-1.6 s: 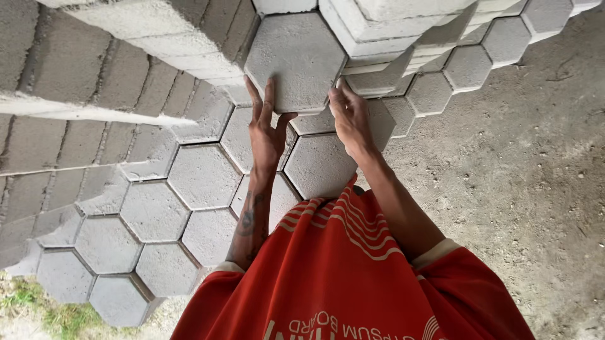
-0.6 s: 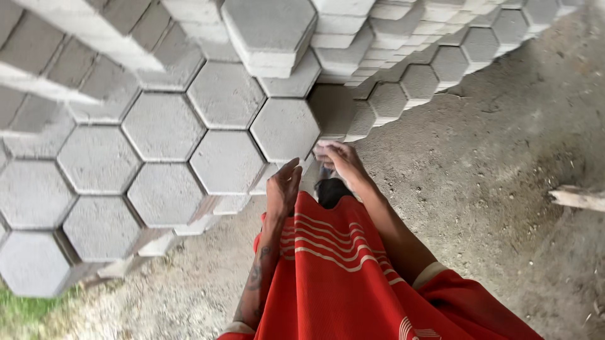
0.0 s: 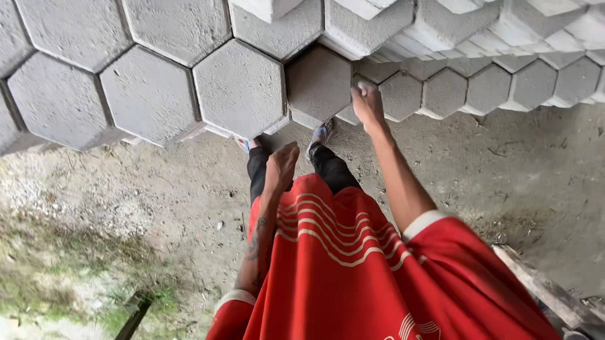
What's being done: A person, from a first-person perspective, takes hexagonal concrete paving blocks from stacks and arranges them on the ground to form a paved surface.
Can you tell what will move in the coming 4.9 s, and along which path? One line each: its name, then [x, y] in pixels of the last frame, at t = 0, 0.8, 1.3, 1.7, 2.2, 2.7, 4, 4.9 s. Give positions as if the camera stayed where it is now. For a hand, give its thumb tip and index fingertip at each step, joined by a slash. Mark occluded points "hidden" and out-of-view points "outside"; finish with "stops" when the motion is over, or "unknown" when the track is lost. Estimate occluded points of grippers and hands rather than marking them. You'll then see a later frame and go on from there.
gray hexagonal concrete paver: [319, 83] [323, 105] [326, 110] [344, 134] outside outside outside outside
left hand: [296, 149]/[297, 145] [315, 131]/[315, 141] [310, 126]/[295, 110] [314, 152]/[294, 132] outside [233, 36]/outside outside outside
right hand: [355, 89]/[360, 84] [346, 98]/[348, 91] [348, 100]/[355, 91] [390, 133]/[391, 112] [320, 26]/outside [234, 51]/[316, 10] outside outside

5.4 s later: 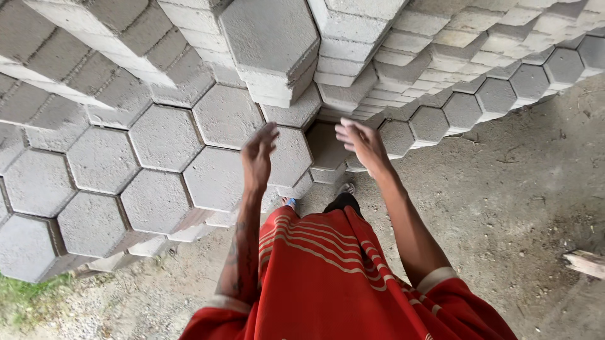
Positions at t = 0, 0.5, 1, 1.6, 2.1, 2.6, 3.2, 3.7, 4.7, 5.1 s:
gray hexagonal concrete paver: [326, 144] [326, 144] [326, 144] [330, 147] [336, 152] [344, 164] [330, 134] [280, 49] [270, 4] [269, 4]
left hand: [269, 134]/[274, 122] [334, 188]/[336, 184] [331, 175]/[332, 174] [324, 170]/[328, 173] [324, 169]/[313, 168] [333, 181]/[321, 177] [305, 149]/[285, 133] [245, 47]/[217, 32] [264, 57]/[215, 10] [263, 60]/[214, 12]
right hand: [345, 124]/[342, 118] [380, 171]/[376, 170] [340, 129]/[343, 128] [346, 144]/[347, 141] [349, 145]/[349, 133] [361, 160]/[362, 152] [368, 140]/[371, 111] [321, 60]/[341, 33] [281, 68]/[311, 33] [280, 67]/[306, 35]

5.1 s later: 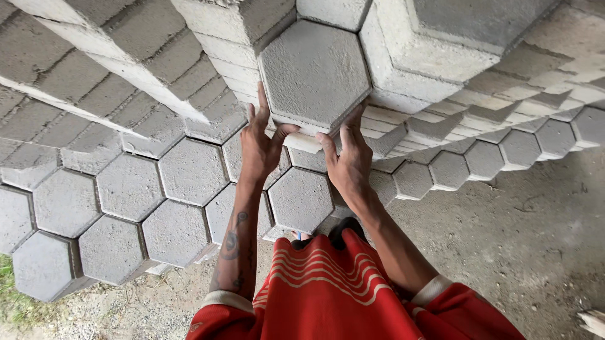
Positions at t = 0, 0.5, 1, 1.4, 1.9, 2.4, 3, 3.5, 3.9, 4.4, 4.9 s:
gray hexagonal concrete paver: [338, 182] [338, 182] [338, 182] [338, 182] [338, 182] [341, 198] [344, 202] [358, 212] [382, 230] [351, 166] [325, 107]
left hand: [302, 129]/[260, 81] [290, 138]/[263, 106] [326, 224]/[326, 211] [354, 238]/[349, 229] [355, 234]/[354, 232] [335, 222]/[334, 220] [337, 215]/[326, 215] [350, 223]/[334, 219] [372, 251]/[353, 240] [330, 204]/[306, 183] [282, 102]/[271, 105]
right hand: [317, 135]/[347, 106] [342, 148]/[357, 115] [371, 221]/[362, 208] [397, 228]/[392, 220] [367, 187]/[369, 191] [351, 203]/[356, 205] [353, 186]/[355, 181] [375, 206]/[375, 199] [422, 233]/[412, 215] [417, 195]/[413, 161] [387, 143]/[402, 101]

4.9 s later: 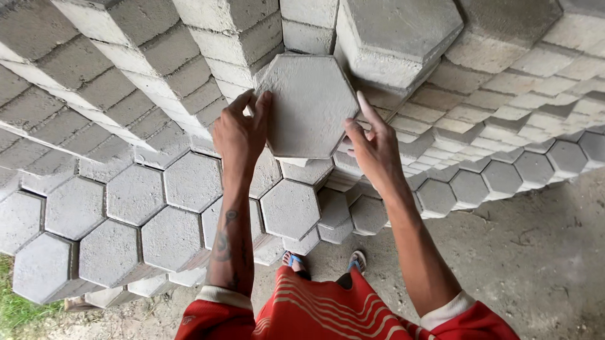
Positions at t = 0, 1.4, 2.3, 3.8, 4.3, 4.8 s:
gray hexagonal concrete paver: [304, 106] [286, 74] [289, 58] hidden hidden hidden
gray hexagonal concrete paver: [333, 207] [333, 207] [333, 207] [333, 207] [333, 207] [334, 223]
left hand: [266, 91]/[259, 99] [275, 113]/[242, 68] [281, 114]/[249, 78] [348, 252]/[348, 246] [342, 251]/[343, 251] [325, 237]/[330, 248]
right hand: [349, 123]/[362, 94] [318, 120]/[335, 93] [311, 122]/[328, 96] [390, 237]/[387, 235] [347, 207]/[355, 205] [337, 243]/[341, 249]

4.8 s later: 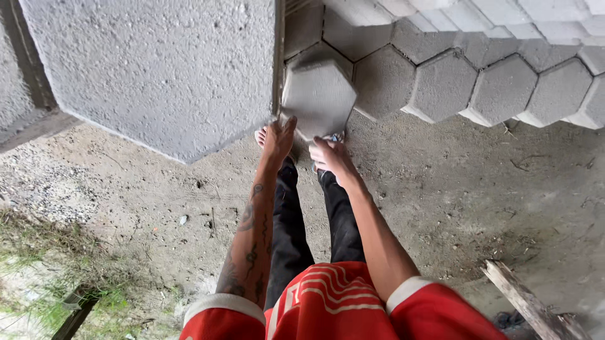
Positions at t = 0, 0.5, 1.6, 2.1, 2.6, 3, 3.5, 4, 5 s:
left hand: [294, 116]/[296, 136] [298, 104]/[282, 102] unknown
right hand: [310, 134]/[314, 139] [336, 79]/[356, 88] unknown

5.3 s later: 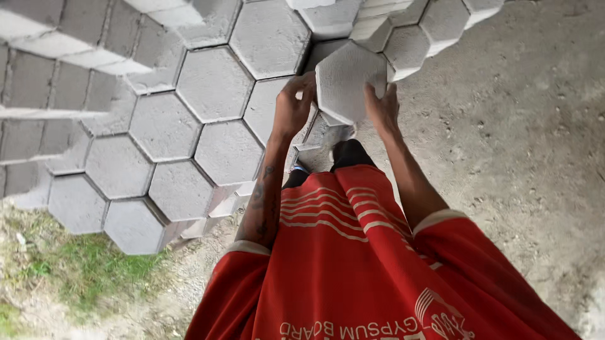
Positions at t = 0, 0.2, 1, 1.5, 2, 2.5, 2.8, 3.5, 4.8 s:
gray hexagonal concrete paver: [351, 83] [351, 87] [376, 89] [301, 50] [234, 18] [240, 3] outside [242, 13] [242, 13]
gray hexagonal concrete paver: [320, 52] [320, 52] [320, 52] [320, 52] [320, 52] [320, 52] [320, 52] [320, 52] [349, 79]
left hand: [315, 82]/[317, 79] [338, 69]/[335, 54] [384, 74]/[369, 56] [270, 35]/[269, 34] [200, 23]/[208, 24] [214, 27]/[219, 30] [209, 28]/[209, 29] [227, 54]/[230, 55] [328, 73]/[322, 59]
right hand: [364, 83]/[389, 83] [375, 99]/[380, 94] [391, 112]/[381, 109] [333, 42]/[337, 48] outside/[275, 5] [277, 22]/[286, 24] [269, 10]/[280, 15] [306, 46]/[306, 41] [370, 82]/[374, 85]

